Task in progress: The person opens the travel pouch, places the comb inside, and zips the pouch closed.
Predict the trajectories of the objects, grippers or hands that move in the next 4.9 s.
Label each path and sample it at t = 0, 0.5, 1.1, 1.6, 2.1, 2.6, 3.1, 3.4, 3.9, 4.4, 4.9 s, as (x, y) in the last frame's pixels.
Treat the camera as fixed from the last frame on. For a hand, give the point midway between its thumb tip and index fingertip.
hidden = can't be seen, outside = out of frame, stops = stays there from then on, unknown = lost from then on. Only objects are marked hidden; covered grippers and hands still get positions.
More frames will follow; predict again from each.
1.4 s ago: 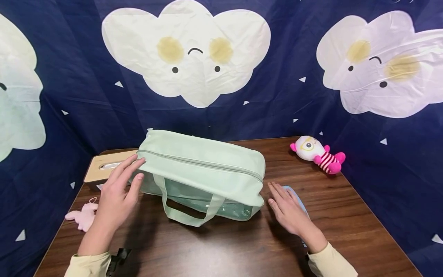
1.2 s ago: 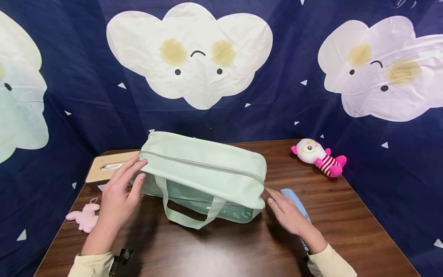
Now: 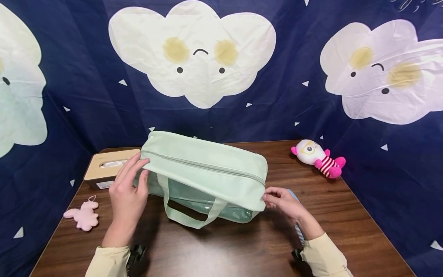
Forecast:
right hand: (257, 199) (261, 194) (265, 190) (268, 188) (264, 198) (267, 195) (263, 191) (259, 190) (252, 189) (251, 189) (254, 187)

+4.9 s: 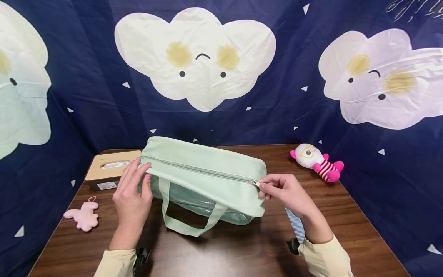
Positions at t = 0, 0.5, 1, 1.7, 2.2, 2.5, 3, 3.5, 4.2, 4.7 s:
right hand: (254, 188) (251, 188) (247, 184) (242, 182) (244, 182) (241, 180) (233, 174) (224, 172) (234, 188) (221, 181)

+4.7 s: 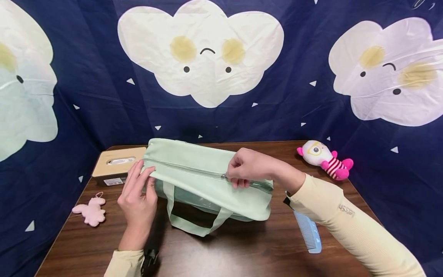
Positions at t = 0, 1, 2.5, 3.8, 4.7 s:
right hand: (225, 181) (198, 174) (170, 165) (148, 162) (166, 142)

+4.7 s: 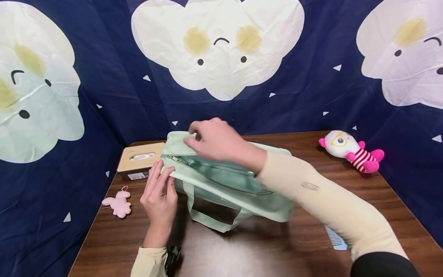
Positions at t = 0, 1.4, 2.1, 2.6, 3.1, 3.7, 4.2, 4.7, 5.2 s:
light blue comb: (335, 238) (335, 238) (326, 213) (331, 200) (325, 177) (288, 171) (246, 166) (230, 165) (223, 163)
right hand: (182, 139) (324, 211) (326, 222) (330, 209) (326, 186) (290, 177) (259, 173) (245, 168) (240, 169)

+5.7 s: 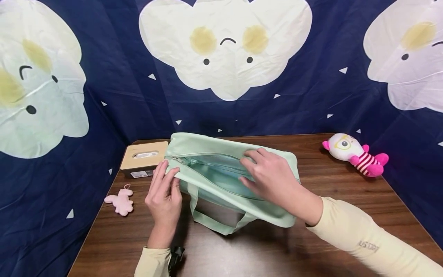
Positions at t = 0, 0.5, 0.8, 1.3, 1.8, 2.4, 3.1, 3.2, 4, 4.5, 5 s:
right hand: (236, 171) (220, 168) (201, 163) (179, 163) (174, 160) (180, 158) (186, 159) (187, 159) (194, 160) (198, 162) (201, 164)

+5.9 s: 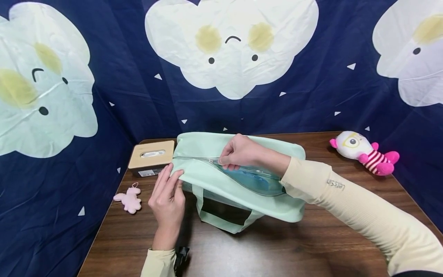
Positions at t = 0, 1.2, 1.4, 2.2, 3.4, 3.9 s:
right hand: (215, 165) (230, 168) (231, 168) (238, 171) (252, 171) (258, 173)

